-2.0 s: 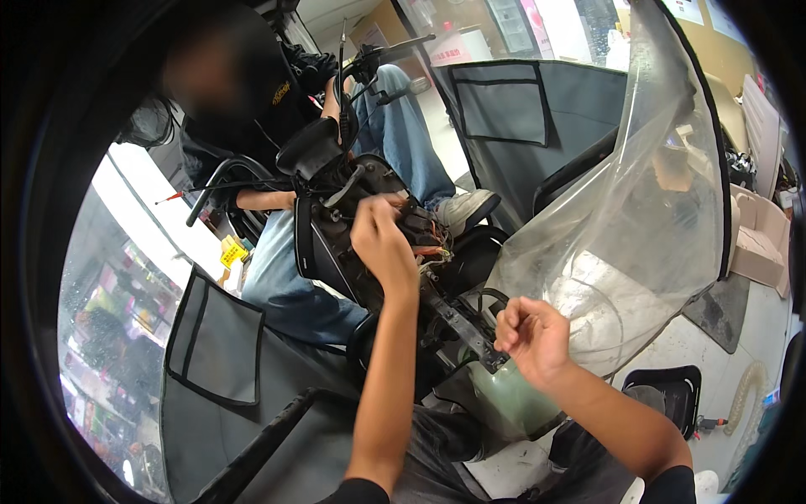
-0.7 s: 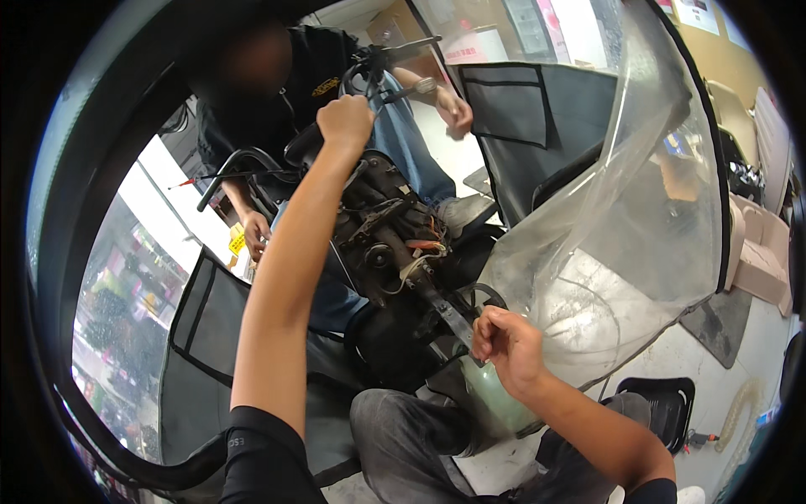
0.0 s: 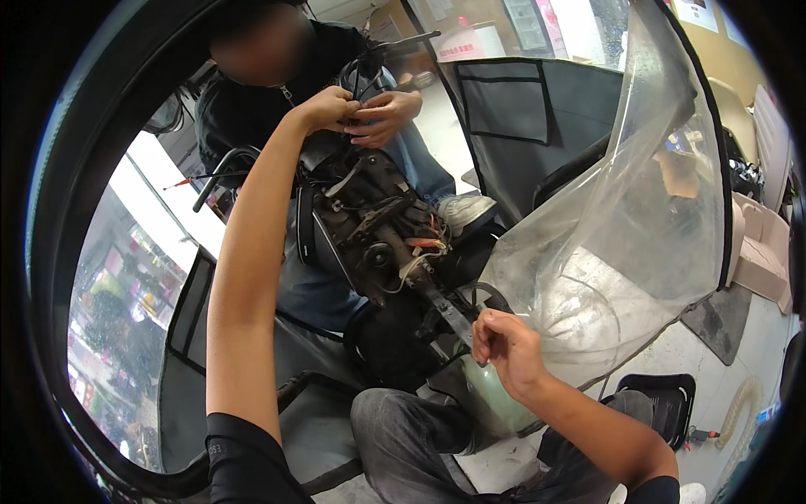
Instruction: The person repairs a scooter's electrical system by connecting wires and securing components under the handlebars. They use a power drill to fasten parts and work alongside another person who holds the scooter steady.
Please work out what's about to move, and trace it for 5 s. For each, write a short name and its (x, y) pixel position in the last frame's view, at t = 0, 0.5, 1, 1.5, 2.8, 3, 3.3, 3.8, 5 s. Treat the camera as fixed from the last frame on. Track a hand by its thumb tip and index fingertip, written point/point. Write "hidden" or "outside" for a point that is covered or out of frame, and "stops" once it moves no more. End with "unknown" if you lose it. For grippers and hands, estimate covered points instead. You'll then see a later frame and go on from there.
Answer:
left hand: (361, 104)/(361, 113) (336, 81)/(342, 97) (516, 356)/(535, 329) (523, 412)/(526, 375) (530, 449)/(533, 422) (530, 446)/(532, 421) (530, 447)/(529, 421) (529, 448)/(529, 426) (528, 447)/(524, 426)
right hand: (491, 317)/(486, 341) (485, 320)/(481, 344) (504, 320)/(487, 323) (495, 319)/(486, 358) (442, 387)/(460, 414) stops

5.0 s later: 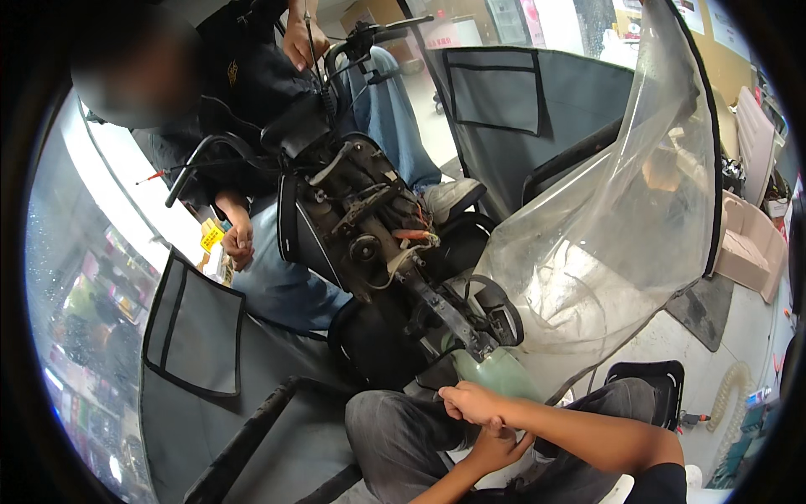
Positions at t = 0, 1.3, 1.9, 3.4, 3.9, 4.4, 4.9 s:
left hand: (526, 440)/(520, 419) (530, 441)/(521, 428) (368, 210)/(371, 200) (355, 167)/(354, 189) (371, 171)/(350, 195) (367, 177)/(354, 193) (373, 181)/(356, 192)
right hand: (440, 390)/(459, 417) (442, 393)/(461, 417) (462, 315)/(455, 320) (381, 182)/(379, 175) (380, 178)/(377, 166) (386, 175)/(383, 166) (376, 176)/(372, 169)

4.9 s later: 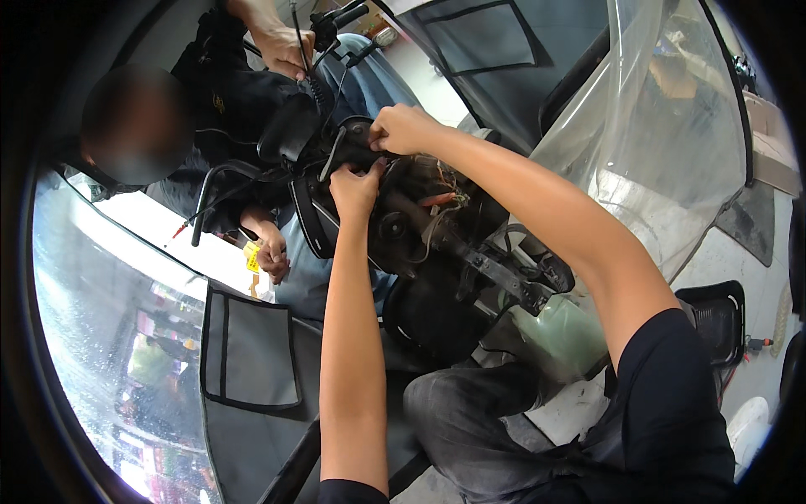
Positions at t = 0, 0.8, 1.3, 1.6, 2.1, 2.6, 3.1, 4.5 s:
left hand: (383, 158)/(370, 173) (383, 161)/(361, 175) (378, 162)/(374, 169) (383, 165)/(368, 174) (386, 148)/(366, 179) (380, 151)/(366, 178) (369, 137)/(371, 178) (362, 155)/(369, 184)

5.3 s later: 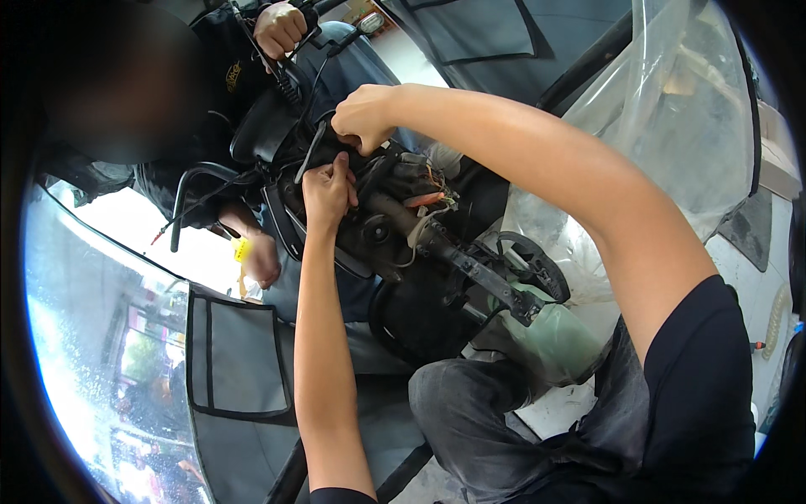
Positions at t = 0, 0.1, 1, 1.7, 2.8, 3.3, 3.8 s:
left hand: (345, 152)/(352, 184) (345, 153)/(352, 185) (341, 153)/(350, 183) (345, 144)/(335, 180) (357, 158)/(341, 174) (356, 159)/(339, 169) (365, 160)/(330, 172)
right hand: (368, 147)/(365, 142) (367, 147)/(363, 140) (369, 152)/(373, 152) (368, 169)/(369, 159) (372, 144)/(377, 152) (370, 137)/(378, 149) (372, 159)/(368, 156)

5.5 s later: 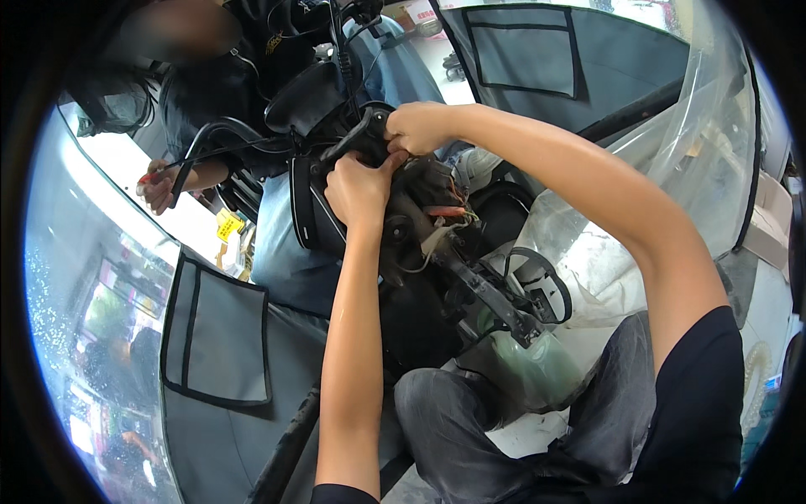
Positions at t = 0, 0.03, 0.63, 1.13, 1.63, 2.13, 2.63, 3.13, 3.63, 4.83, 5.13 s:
left hand: (398, 158)/(366, 168) (398, 155)/(366, 165) (397, 149)/(368, 161) (394, 149)/(365, 159) (390, 139)/(364, 164) (393, 143)/(367, 162) (394, 152)/(368, 164) (389, 146)/(369, 163) (387, 148)/(371, 164) (383, 178)/(370, 150) (382, 180)/(365, 159)
right hand: (395, 152)/(400, 149) (397, 149)/(402, 149) (410, 142)/(406, 140) (401, 143)/(407, 138) (404, 144)/(404, 135) (399, 145)/(405, 133) (398, 154)/(405, 137) (369, 140)/(385, 132) (394, 126)/(390, 123) (424, 145)/(414, 141) (407, 162)/(404, 153)

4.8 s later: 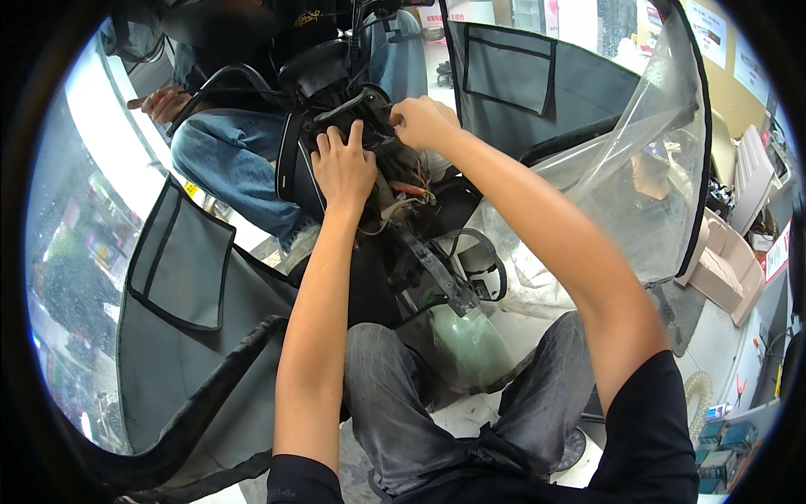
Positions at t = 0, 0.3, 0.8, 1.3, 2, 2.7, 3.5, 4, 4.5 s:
left hand: (360, 151)/(354, 125) (358, 152)/(348, 132) (356, 135)/(343, 128) (337, 110)/(329, 119) (346, 106)/(335, 107) (342, 102)/(334, 106) (345, 101)/(332, 111) (342, 105)/(331, 117) (352, 101)/(339, 108)
right hand: (400, 131)/(393, 126) (383, 143)/(381, 135) (365, 125)/(368, 118) (372, 138)/(375, 131) (371, 131)/(370, 123) (368, 134)/(370, 124) (378, 136)/(376, 126) (360, 30)/(362, 27) (377, 26)/(385, 12)

